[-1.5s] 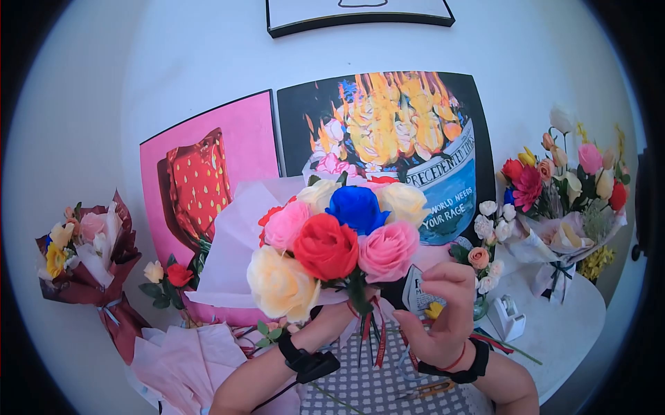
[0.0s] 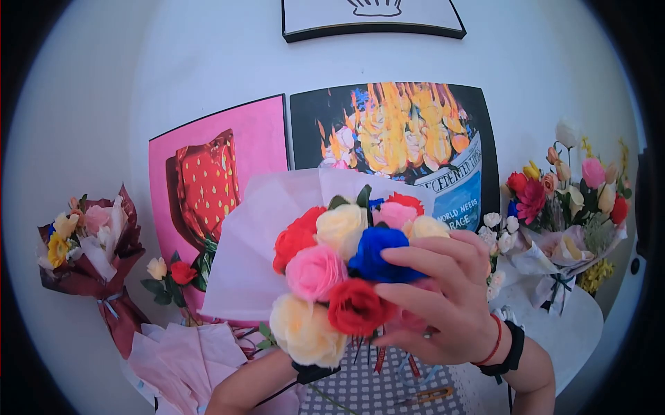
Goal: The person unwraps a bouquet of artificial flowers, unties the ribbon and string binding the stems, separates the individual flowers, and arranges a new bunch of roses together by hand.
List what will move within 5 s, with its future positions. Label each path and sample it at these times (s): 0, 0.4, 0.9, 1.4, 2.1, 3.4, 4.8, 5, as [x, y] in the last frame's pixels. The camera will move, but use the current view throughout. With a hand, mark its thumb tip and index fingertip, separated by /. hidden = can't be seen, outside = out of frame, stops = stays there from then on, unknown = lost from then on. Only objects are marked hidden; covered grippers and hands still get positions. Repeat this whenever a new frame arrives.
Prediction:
bunch of multicolored artificial roses: [353, 275] [357, 315] [320, 310] [319, 308] [342, 300] [349, 300] [290, 298] [298, 329]
pale pink wrapping paper: [265, 228] [317, 200] [347, 198] [351, 205] [361, 187] [364, 184] [353, 272] [354, 304]
red ribbon with lettering: [379, 355] hidden hidden hidden hidden hidden [361, 338] [358, 365]
left hand: [319, 293]/[306, 274] [306, 285]/[299, 268] [306, 295]/[308, 281] [306, 298]/[316, 290] [309, 293]/[325, 295] [346, 262]/[352, 255] [342, 312]/[362, 312] [345, 343]/[365, 353]
right hand: [384, 330]/[397, 302] [515, 301]/[491, 229] [461, 264]/[472, 226] [432, 292]/[439, 267] [441, 289]/[443, 276] [441, 329]/[442, 316] [378, 365]/[375, 319] [376, 386]/[367, 351]

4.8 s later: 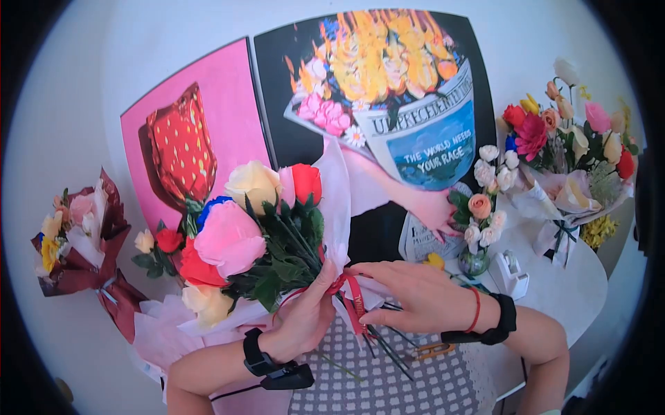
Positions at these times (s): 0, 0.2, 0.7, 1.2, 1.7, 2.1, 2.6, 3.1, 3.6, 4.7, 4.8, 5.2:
bunch of multicolored artificial roses: [265, 249] [281, 283] [278, 299] stops
pale pink wrapping paper: [332, 213] [341, 249] [341, 268] stops
red ribbon with lettering: [348, 288] [349, 319] [330, 334] [330, 323] [342, 315] [343, 304] [332, 321] [331, 309] [308, 294] [303, 297] [304, 296] [326, 333]
left hand: [321, 260]/[347, 259] [332, 295]/[357, 305] [321, 353]/[324, 362] [319, 342]/[319, 330] [324, 335]/[325, 326] [324, 331]/[322, 324] [320, 327]/[315, 325] [325, 328]/[325, 326] [332, 329]/[331, 327] [330, 330]/[329, 325] [330, 330]/[329, 326] [321, 334]/[322, 329]
right hand: [366, 322]/[360, 267] [367, 346]/[355, 303] [368, 335]/[345, 319] [339, 315]/[331, 316] [347, 297]/[340, 303] [351, 278]/[342, 278] [346, 314]/[339, 311] [347, 320]/[341, 317] [348, 320]/[344, 318] [347, 324]/[345, 324] stops

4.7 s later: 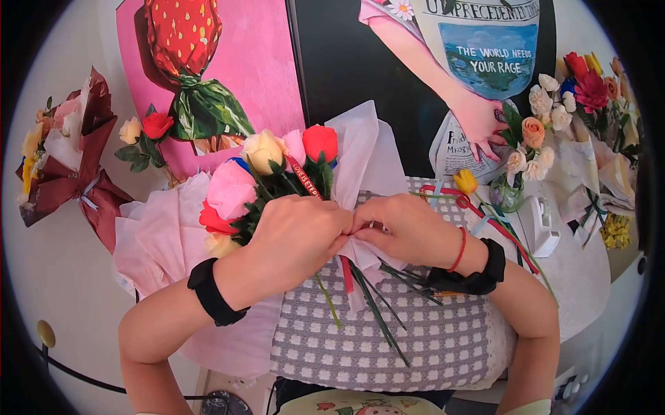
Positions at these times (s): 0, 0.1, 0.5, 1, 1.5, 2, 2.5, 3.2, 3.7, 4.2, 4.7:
red ribbon with lettering: [310, 187] [311, 186] [332, 241] [334, 239] [335, 216] [324, 203] [326, 204] [336, 200] [336, 200] [339, 197] [338, 203]
left hand: [340, 237]/[340, 229] [340, 237]/[340, 231] [327, 241]/[330, 235] [328, 243]/[331, 232] [333, 244]/[332, 239] [330, 244]/[330, 238] [331, 244]/[330, 238] [335, 245]/[337, 236] [332, 244]/[336, 235] [332, 243]/[332, 233] [335, 244]/[344, 233]

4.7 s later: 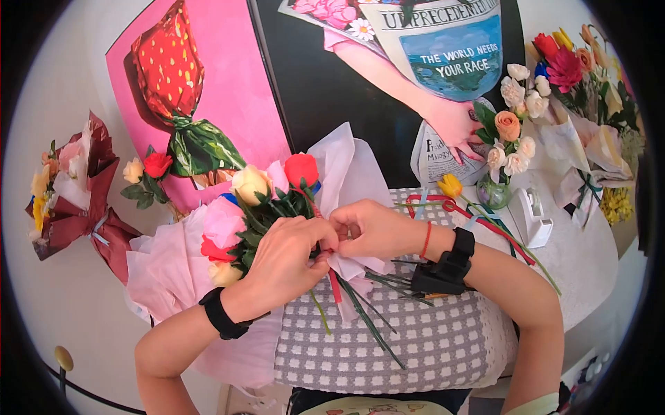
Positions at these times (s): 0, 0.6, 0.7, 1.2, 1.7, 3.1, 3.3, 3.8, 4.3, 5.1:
red ribbon with lettering: [322, 223] [328, 241] [326, 242] [332, 242] [323, 246] [330, 256] [335, 242] [332, 250] [347, 200] [395, 222]
left hand: [321, 260]/[326, 249] [306, 251]/[325, 223] [310, 250]/[325, 225] [315, 258]/[330, 233] [316, 258]/[325, 225] [308, 280]/[326, 254] [303, 304]/[327, 281] [304, 275]/[314, 246] [312, 271]/[309, 257] [309, 280]/[308, 261]
right hand: [337, 251]/[332, 245] [334, 221]/[334, 220] [334, 210]/[336, 210] [350, 200]/[352, 200] [344, 247]/[342, 248] [347, 236]/[353, 232] [353, 229]/[361, 228] [357, 224]/[359, 231] [368, 152]/[358, 164] [394, 203]/[399, 196]

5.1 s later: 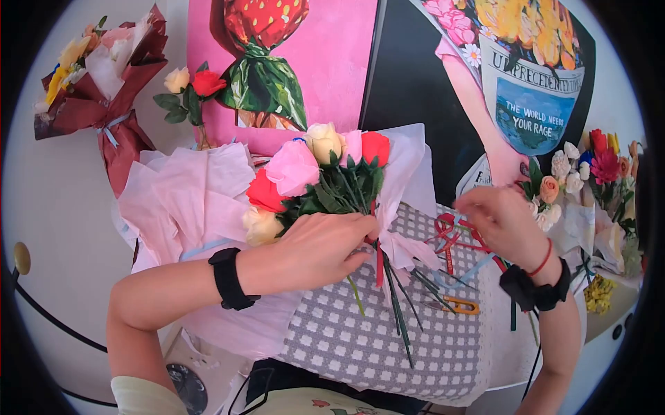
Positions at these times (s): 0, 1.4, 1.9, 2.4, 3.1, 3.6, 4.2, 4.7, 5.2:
bunch of multicolored artificial roses: [324, 189] [330, 193] [323, 187] [418, 91] [462, 67] [436, 83] [472, 67] [541, 64] [560, 68]
pale pink wrapping paper: [402, 182] [405, 186] [397, 181] [356, 202] [378, 182] [378, 182] [395, 208] [373, 212] [370, 202]
red ribbon with lettering: [452, 230] [467, 235] stops
left hand: [360, 257]/[364, 238] [348, 278]/[355, 264] [337, 280]/[354, 237] [343, 265]/[357, 229] [376, 229]/[357, 219] [380, 183]/[417, 152] [355, 201]/[367, 194] [327, 208]/[334, 200] [339, 272]/[389, 229]
right hand: [463, 213]/[464, 209] [390, 251]/[398, 239] [384, 250]/[397, 233] [454, 199]/[452, 181] [480, 167]/[481, 154] [473, 189]/[469, 176] [504, 168]/[487, 166] [548, 156]/[525, 147] [570, 143]/[551, 136]

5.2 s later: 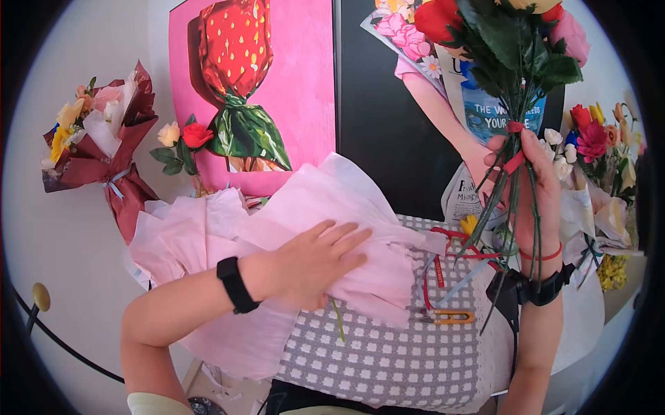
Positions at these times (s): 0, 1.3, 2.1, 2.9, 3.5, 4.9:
bunch of multicolored artificial roses: [509, 57] [532, 66] [487, 61] [398, 116] [391, 119] [410, 132]
pale pink wrapping paper: [338, 233] [211, 170] [188, 226] stops
left hand: [326, 297]/[366, 254] [208, 194]/[227, 176] [314, 234]/[335, 182] [398, 195]/[406, 183] [393, 201]/[402, 189] [420, 198]/[428, 189]
right hand: [532, 135]/[510, 134] [554, 138]/[530, 122] [499, 148]/[486, 144] [407, 219]/[411, 181] [402, 212]/[406, 187] [433, 206]/[433, 199]

